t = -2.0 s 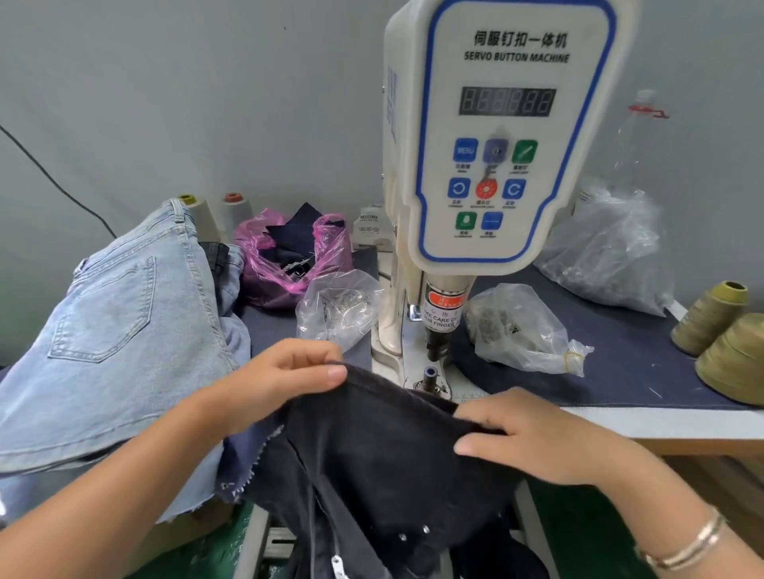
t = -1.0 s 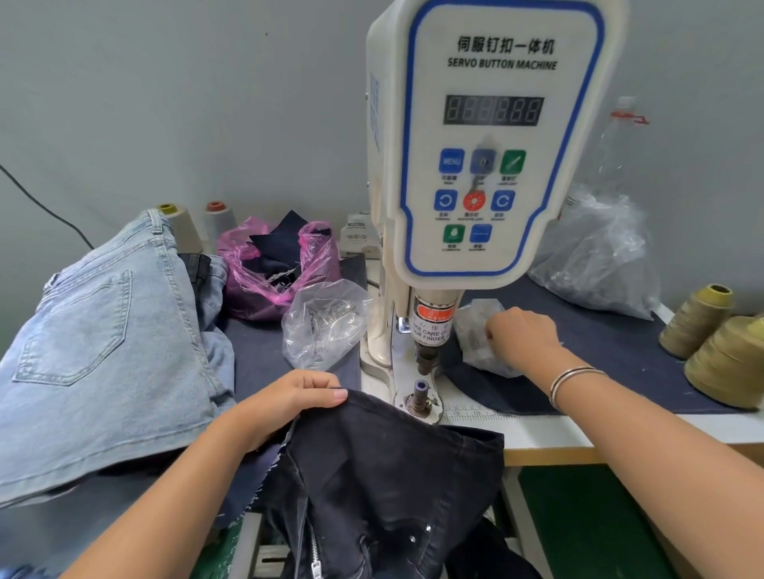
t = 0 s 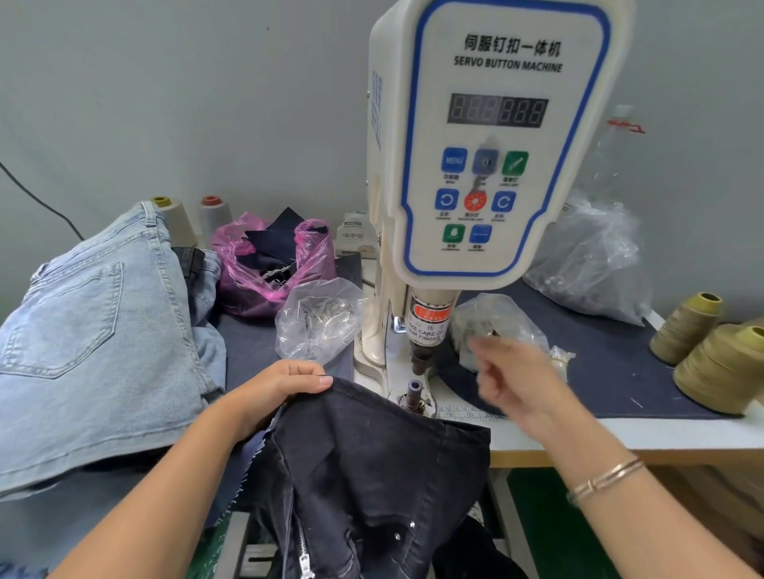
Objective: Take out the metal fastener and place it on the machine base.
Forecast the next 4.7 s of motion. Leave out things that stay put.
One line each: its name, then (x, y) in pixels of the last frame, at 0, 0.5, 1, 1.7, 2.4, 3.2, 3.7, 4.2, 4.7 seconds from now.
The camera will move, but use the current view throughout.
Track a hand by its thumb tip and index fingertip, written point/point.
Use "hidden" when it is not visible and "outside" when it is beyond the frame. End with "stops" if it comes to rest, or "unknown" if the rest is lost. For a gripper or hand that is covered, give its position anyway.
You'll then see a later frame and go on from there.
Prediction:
black jeans: (376, 478) (364, 481) (359, 482) (344, 496) (328, 479) (331, 484) (326, 480) (342, 473) (356, 480)
left hand: (336, 389)/(315, 397) (334, 384)/(312, 395) (332, 383)/(311, 394) (332, 385)/(332, 389) (327, 385)/(323, 390) (325, 383)/(327, 389) (328, 384)/(322, 391) (335, 381)/(309, 387) (333, 382)/(313, 389)
right hand: (464, 342)/(470, 351) (415, 376)/(416, 382) (426, 371)/(416, 376) (310, 321)/(299, 323) (312, 313)/(305, 308) (309, 311)/(301, 309) (309, 307)/(307, 303) (379, 396)/(379, 399) (415, 377)/(413, 381)

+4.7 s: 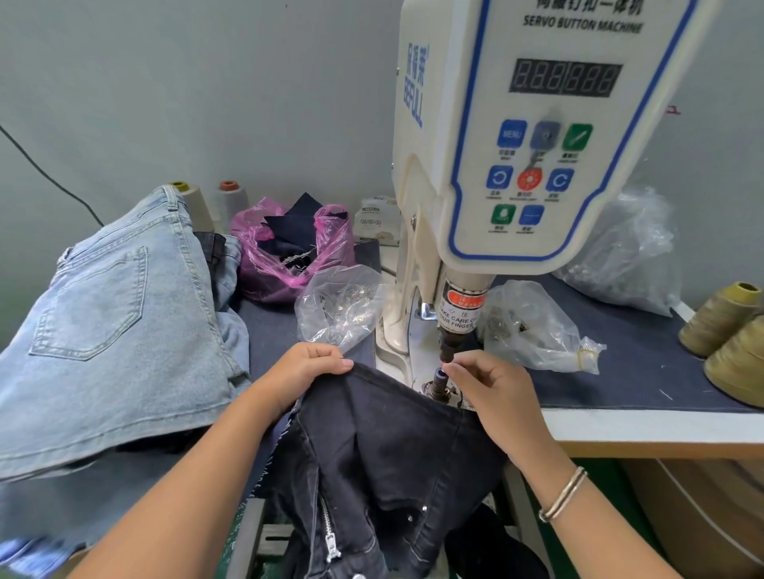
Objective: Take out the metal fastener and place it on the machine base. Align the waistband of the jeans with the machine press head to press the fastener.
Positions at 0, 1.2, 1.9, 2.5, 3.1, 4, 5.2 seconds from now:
black jeans: (382, 466) (364, 491) (355, 465) (352, 460) (361, 459) (357, 458) (359, 497)
long navy denim strip: hidden hidden hidden (300, 244) (293, 261) (278, 167) (337, 467)
small gray denim scrap: hidden hidden hidden (280, 245) (274, 269) stops
left hand: (357, 369)/(337, 375) (331, 357)/(344, 354) (358, 367)/(356, 370) (355, 366)/(333, 377) (358, 367)/(334, 379) (353, 369)/(340, 382) (358, 370)/(338, 385)
right hand: (442, 364)/(441, 368) (298, 312)/(287, 299) (312, 273)/(306, 273) (311, 234)/(308, 248) (293, 248)/(305, 253) (285, 168)/(261, 145) (366, 466)/(372, 468)

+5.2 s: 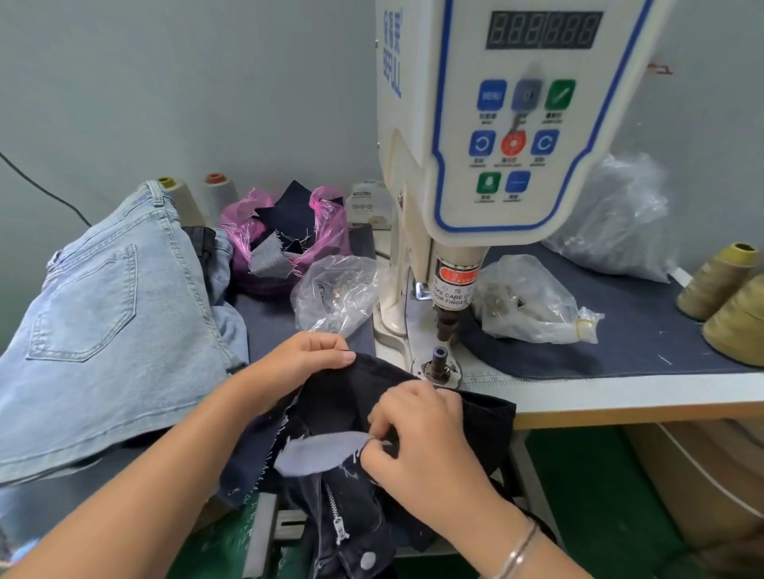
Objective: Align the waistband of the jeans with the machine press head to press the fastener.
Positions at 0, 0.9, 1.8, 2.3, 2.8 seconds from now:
black jeans: (364, 478) (363, 489) (395, 495) (420, 483) (483, 487)
long navy denim strip: (340, 450) (375, 409) (400, 401) (401, 388) (435, 392)
left hand: (356, 354)/(337, 370) (347, 386)/(336, 396) (317, 378)/(320, 383) (325, 403)/(337, 398) (421, 425)/(394, 408)
right hand: (369, 447)/(375, 448) (411, 424)/(423, 409) (481, 387)/(474, 393) (479, 344)/(461, 353) (468, 350)/(457, 362)

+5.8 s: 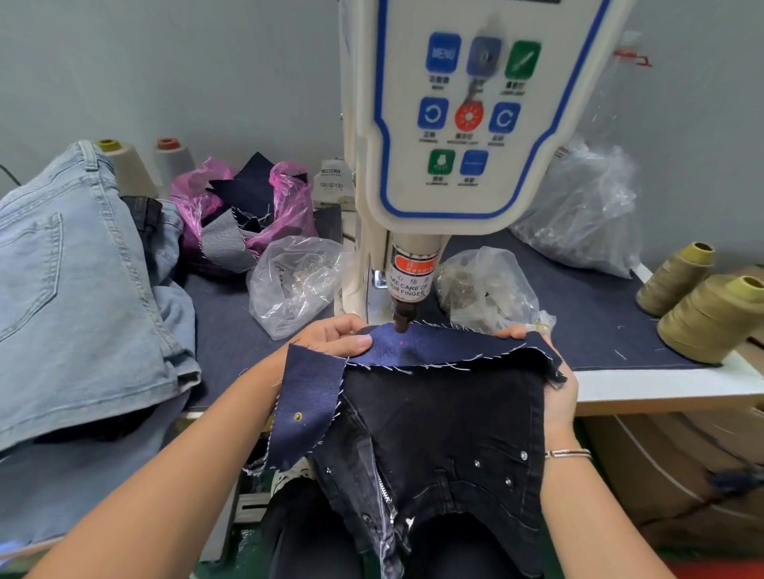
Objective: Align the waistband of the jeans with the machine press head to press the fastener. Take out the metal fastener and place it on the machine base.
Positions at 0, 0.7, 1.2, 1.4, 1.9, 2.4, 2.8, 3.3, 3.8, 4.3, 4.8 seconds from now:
black jeans: (430, 448) (439, 449) (437, 449) (438, 448) (441, 456) (442, 483) (411, 470) (384, 468) (373, 473) stops
long navy denim strip: (442, 349) (450, 347) (449, 348) (447, 349) (447, 357) (403, 383) (392, 376) (381, 380) (374, 387) stops
metal fastener cap: hidden hidden hidden (398, 344) (392, 356) (323, 418) (291, 418) (277, 420) (266, 421) stops
left hand: (367, 342)/(370, 342) (380, 358)/(372, 350) (368, 349)/(365, 348) (368, 348)/(363, 348) (369, 360)/(356, 356) (375, 383)/(396, 381) (365, 361)/(363, 377) (365, 367)/(350, 376) (362, 376)/(345, 385) (362, 376)/(341, 383) (361, 374)/(340, 382)
right hand: (513, 366)/(538, 345) (544, 330)/(543, 351) (540, 333)/(534, 340) (540, 335)/(532, 341) (538, 332)/(528, 326) (453, 329)/(442, 336) (433, 348)/(423, 347) (465, 313)/(468, 304) (471, 287)/(472, 285) (480, 289)/(477, 291) (476, 280)/(478, 286)

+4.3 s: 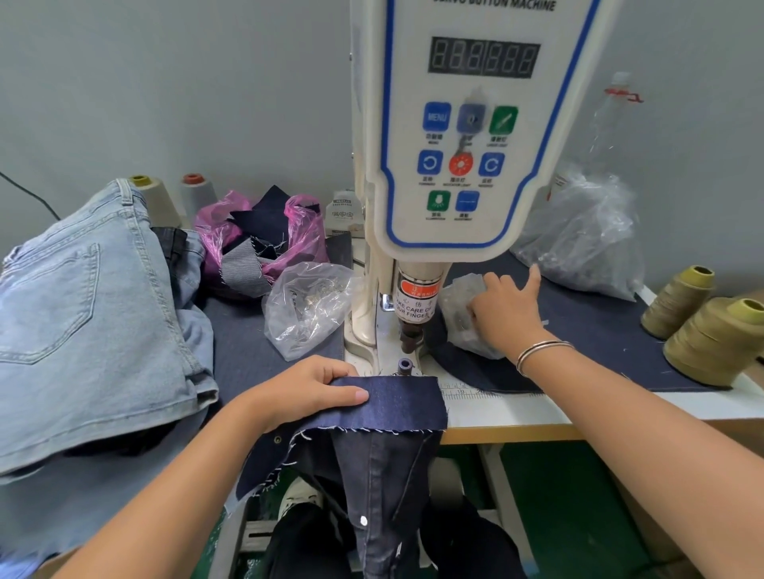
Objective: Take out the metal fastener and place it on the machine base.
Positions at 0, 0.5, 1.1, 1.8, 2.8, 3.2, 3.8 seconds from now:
black jeans: (380, 492) (377, 491) (377, 495) (371, 494) (351, 477) (355, 478) (357, 484)
long navy denim strip: (380, 406) (379, 406) (376, 405) (370, 404) (324, 422) (328, 422) (326, 428)
metal fastener cap: hidden (484, 311) (412, 352) (411, 350) hidden hidden hidden
left hand: (370, 396)/(350, 403) (369, 393)/(349, 402) (369, 393)/(353, 401) (370, 393)/(347, 399) (344, 385)/(348, 378) (357, 388)/(362, 372) (342, 387)/(354, 375)
right hand: (485, 312)/(482, 314) (478, 303)/(481, 309) (406, 353)/(403, 363) (415, 349)/(400, 356) (299, 306)/(293, 298) (286, 312)/(279, 306) (278, 327)/(272, 318)

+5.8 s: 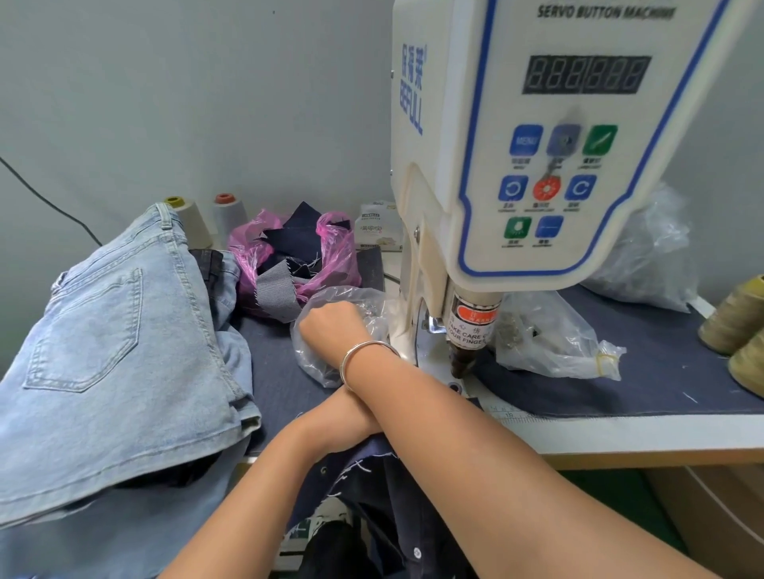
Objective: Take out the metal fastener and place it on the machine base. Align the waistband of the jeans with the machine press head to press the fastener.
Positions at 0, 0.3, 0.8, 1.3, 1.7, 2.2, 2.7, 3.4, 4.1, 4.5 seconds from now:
black jeans: (400, 513) (400, 514) (404, 519) (409, 520) (412, 512) (424, 521) (422, 524) (441, 563) (454, 502) (462, 498)
long navy denim strip: (368, 449) (369, 449) (373, 452) (381, 449) (394, 445) (421, 429) (423, 429) (422, 472) (433, 400) (434, 398)
metal fastener stud: hidden hidden hidden (326, 323) (398, 405) (452, 383) (452, 385) (457, 393) hidden hidden
left hand: (381, 406)/(399, 385) (395, 409)/(408, 388) (401, 414)/(412, 399) (411, 416)/(420, 408) (416, 415)/(413, 418) (414, 418)/(382, 427) (416, 417)/(383, 427) (425, 448)/(420, 457) (409, 403)/(404, 410) (413, 398)/(422, 390)
right hand: (315, 323)/(307, 320) (316, 319)/(308, 317) (335, 328)/(325, 319) (330, 319)/(324, 326) (391, 401)/(393, 409) (450, 380)/(457, 384) (455, 387)/(452, 385) (471, 469)/(461, 456) (475, 372)/(464, 383) (473, 366)/(456, 372)

